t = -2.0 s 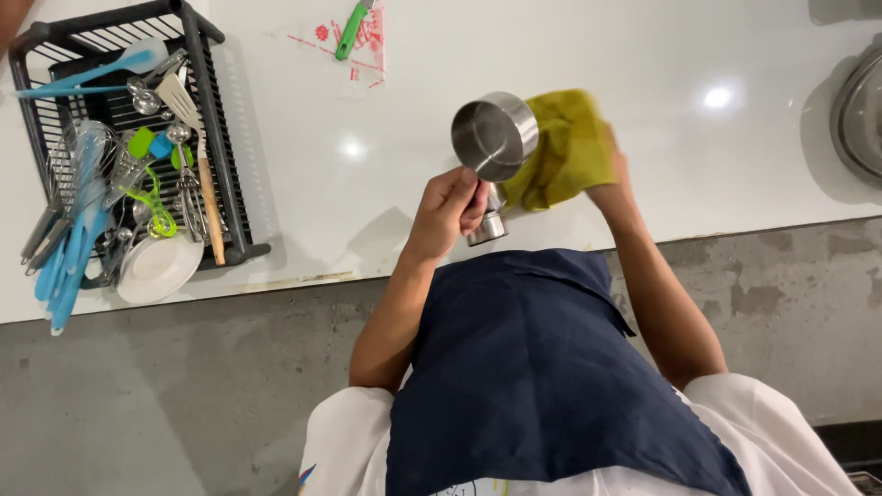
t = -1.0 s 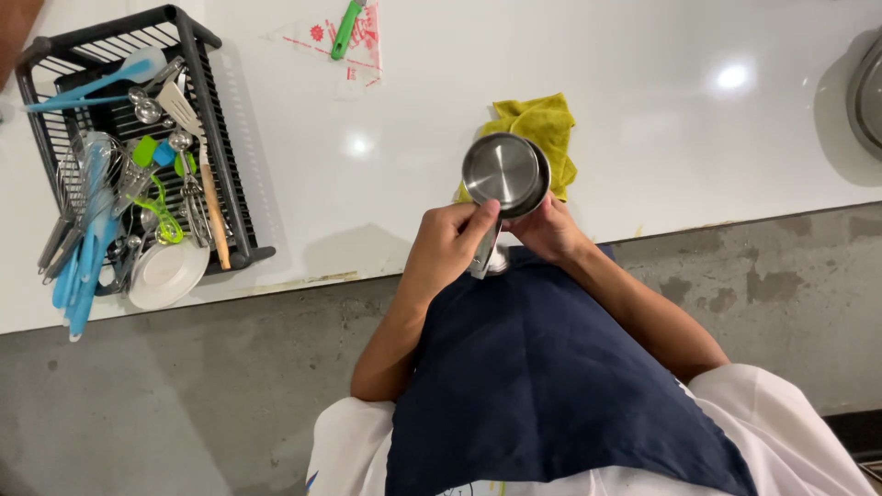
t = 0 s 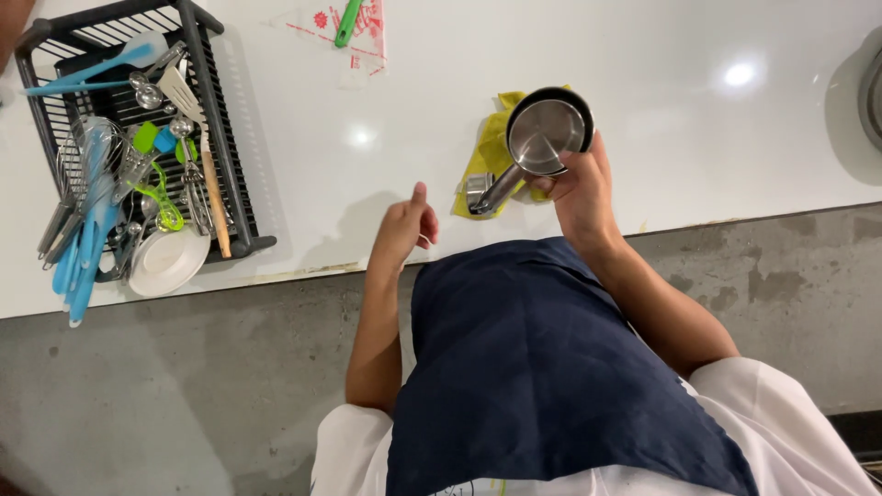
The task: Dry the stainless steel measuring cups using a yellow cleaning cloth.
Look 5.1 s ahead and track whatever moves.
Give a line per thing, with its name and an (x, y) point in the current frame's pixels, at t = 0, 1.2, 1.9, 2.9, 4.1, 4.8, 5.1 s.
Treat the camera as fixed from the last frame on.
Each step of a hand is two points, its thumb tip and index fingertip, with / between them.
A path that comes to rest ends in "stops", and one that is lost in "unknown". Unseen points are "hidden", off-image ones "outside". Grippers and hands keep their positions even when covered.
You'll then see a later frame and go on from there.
stainless steel measuring cup set: (540, 141) (469, 183) (517, 187) (423, 196) (425, 188) (442, 169) (452, 182)
yellow cleaning cloth: (502, 143) (502, 143) (502, 143) (537, 147) (568, 183) (495, 206) (490, 257)
left hand: (420, 186)/(432, 225) (488, 207)/(451, 147) (498, 218)/(458, 149) (407, 236)/(407, 146) (378, 193)/(429, 141) (429, 192)/(453, 157) (442, 210)/(454, 152)
right hand: (567, 156)/(562, 122) (541, 212)/(535, 207) (542, 200)/(547, 182) (535, 192)/(556, 161) (560, 161)/(525, 157) (467, 218)/(454, 167) (452, 252)/(437, 199)

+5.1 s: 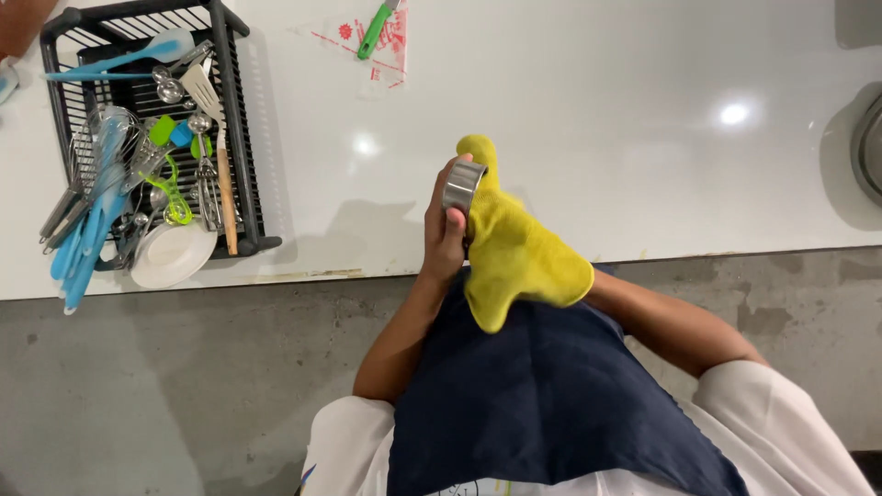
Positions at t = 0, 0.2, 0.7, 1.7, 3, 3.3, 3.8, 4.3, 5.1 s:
stainless steel measuring cup set: (463, 187) (465, 189) (485, 194) (489, 207) (496, 230) (505, 195) (524, 204) (532, 234) (537, 199)
yellow cleaning cloth: (518, 248) (518, 256) (548, 198) (560, 262) (558, 222) (569, 207) (563, 221) (584, 240) (570, 204)
left hand: (452, 213)/(465, 159) (451, 218)/(468, 157) (471, 212)/(491, 160) (487, 222)/(490, 175) (476, 209)/(507, 194) (511, 215)/(507, 220) (515, 221)/(516, 236) (519, 241)/(500, 247) (513, 199)/(511, 221)
right hand: (459, 256)/(446, 203) (478, 255)/(469, 214) (493, 236)/(486, 193) (495, 261)/(486, 226) (504, 243)/(493, 186) (531, 214)/(532, 175) (531, 218)/(534, 189) (528, 233)/(532, 202) (521, 240)/(539, 197)

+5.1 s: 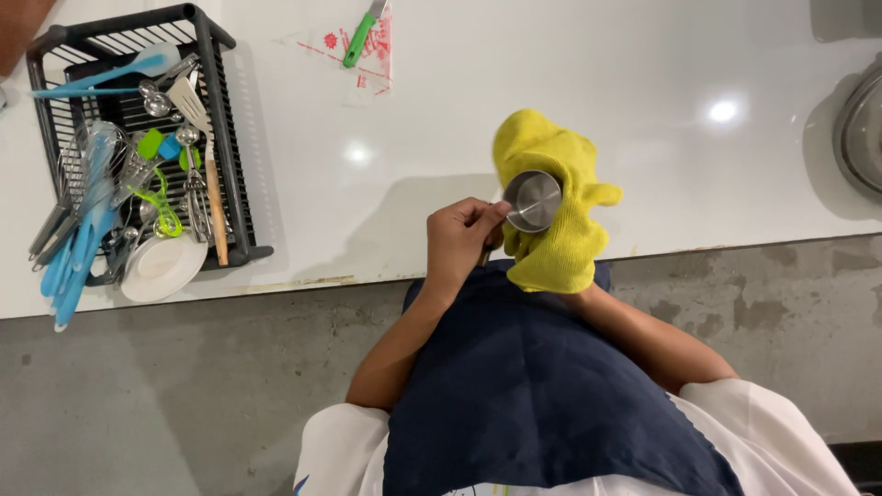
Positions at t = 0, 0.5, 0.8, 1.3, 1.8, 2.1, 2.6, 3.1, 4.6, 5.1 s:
stainless steel measuring cup set: (529, 203) (510, 183) (498, 181) (464, 193) (469, 194) (442, 198) (473, 210) (481, 206) (495, 231) (517, 222)
yellow cleaning cloth: (562, 207) (548, 235) (536, 227) (521, 244) (519, 239) (520, 245) (521, 243) (541, 211) (562, 196) (569, 211)
left hand: (506, 202)/(504, 224) (496, 200)/(486, 214) (514, 209)/(481, 236) (460, 166)/(456, 157) (458, 162)/(457, 169) (412, 162)/(415, 169) (452, 177)/(460, 186) (457, 179)/(476, 180) (530, 231)/(524, 242) (531, 238)/(506, 240)
right hand: (514, 243)/(531, 201) (495, 242)/(514, 203) (493, 215)/(495, 207) (464, 242)/(470, 204) (479, 247)/(473, 213) (486, 264)/(480, 218) (468, 250)/(478, 231) (497, 219)/(503, 199) (538, 214)/(531, 181) (534, 216)/(533, 180)

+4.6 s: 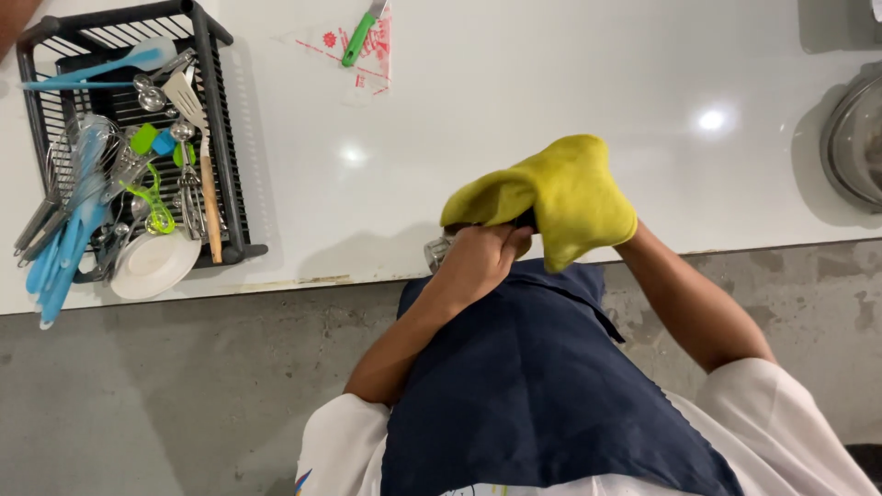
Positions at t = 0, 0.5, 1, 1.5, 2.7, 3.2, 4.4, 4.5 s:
stainless steel measuring cup set: (493, 231) (515, 223) (537, 219) (514, 162) (457, 203) (481, 202) (465, 194) (465, 197)
yellow cleaning cloth: (560, 197) (566, 212) (578, 220) (521, 208) (510, 254) (517, 248) (515, 222) (514, 224)
left hand: (528, 232)/(522, 242) (528, 239)/(504, 241) (530, 229)/(510, 240) (509, 185)/(500, 216) (460, 184)/(470, 172) (481, 183)/(499, 179) (442, 169)/(473, 174) (441, 174)/(475, 181)
right hand: (536, 215)/(528, 182) (532, 217)/(531, 181) (531, 218)/(534, 170) (491, 225)/(494, 206) (479, 267)/(481, 256) (483, 254)/(484, 246) (497, 242)/(478, 227) (493, 260)/(475, 242)

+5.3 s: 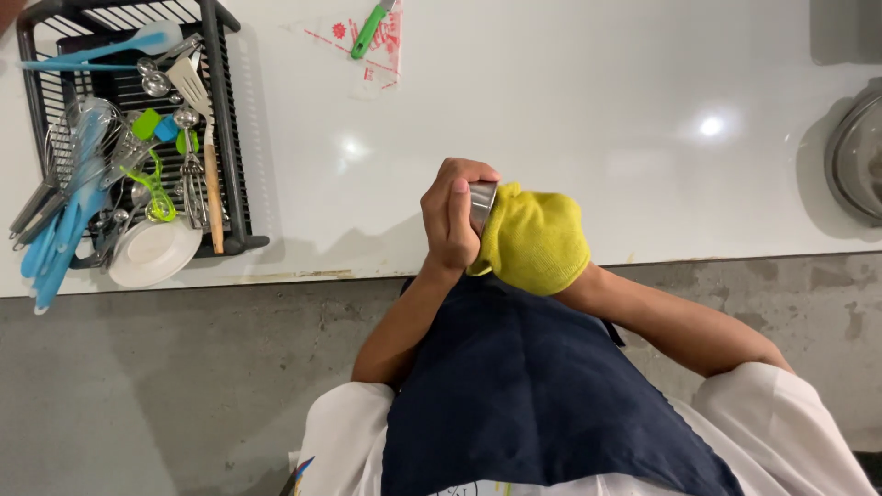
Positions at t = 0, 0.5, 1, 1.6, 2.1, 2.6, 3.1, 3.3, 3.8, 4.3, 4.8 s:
stainless steel measuring cup set: (481, 205) (475, 202) (483, 213) (478, 196) (454, 186) (482, 183) (523, 128) (539, 130) (548, 137) (545, 153) (529, 138)
yellow cleaning cloth: (532, 240) (536, 230) (539, 250) (531, 216) (533, 208) (535, 224) (538, 197) (544, 200) (553, 169) (557, 172) (607, 123)
left hand: (460, 178)/(490, 180) (453, 174)/(486, 178) (466, 188)/(496, 184) (457, 170)/(488, 176) (392, 141)/(445, 141) (441, 131)/(495, 153) (500, 184)/(484, 185) (513, 183)/(500, 178) (520, 183)/(511, 220) (513, 188)/(500, 226) (496, 171)/(488, 212)
right hand: (490, 247)/(477, 226) (498, 253)/(481, 228) (489, 265)/(482, 243) (505, 233)/(492, 197) (488, 238)/(473, 183) (479, 218)/(480, 171) (508, 182)/(503, 163) (512, 183)/(507, 166) (551, 151)/(537, 141) (583, 134)/(555, 132) (662, 65)/(608, 72)

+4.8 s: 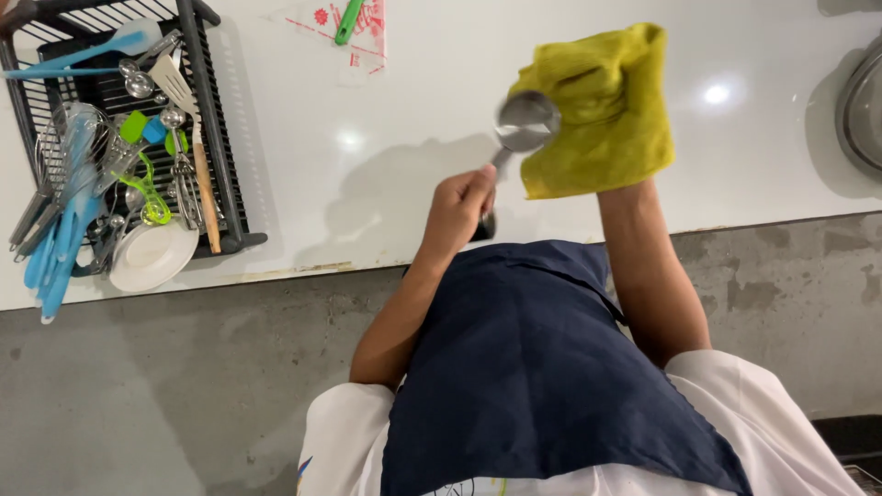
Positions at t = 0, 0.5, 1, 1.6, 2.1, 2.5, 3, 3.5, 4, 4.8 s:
stainless steel measuring cup set: (521, 132) (480, 141) (511, 170) (527, 157) (507, 166) (386, 153) (434, 143) (447, 150) (457, 147) (492, 150)
yellow cleaning cloth: (599, 113) (536, 214) (562, 204) (567, 193) (563, 213) (532, 208) (560, 204) (588, 204) (620, 178) (567, 181)
left hand: (488, 168)/(483, 209) (428, 172)/(445, 215) (470, 189)/(463, 205) (439, 169)/(430, 169) (436, 153)/(460, 149) (413, 168)/(434, 168) (445, 176)/(466, 174) (453, 182)/(472, 185) (462, 179)/(480, 187) (491, 193)/(490, 190)
right hand: (654, 51)/(598, 61) (477, 221)/(507, 166) (498, 219)/(541, 143) (536, 191)/(544, 163) (523, 214)/(541, 185) (483, 211)/(490, 197) (501, 209)/(507, 188) (568, 183)/(570, 142) (556, 170)/(582, 121) (502, 200)/(507, 178)

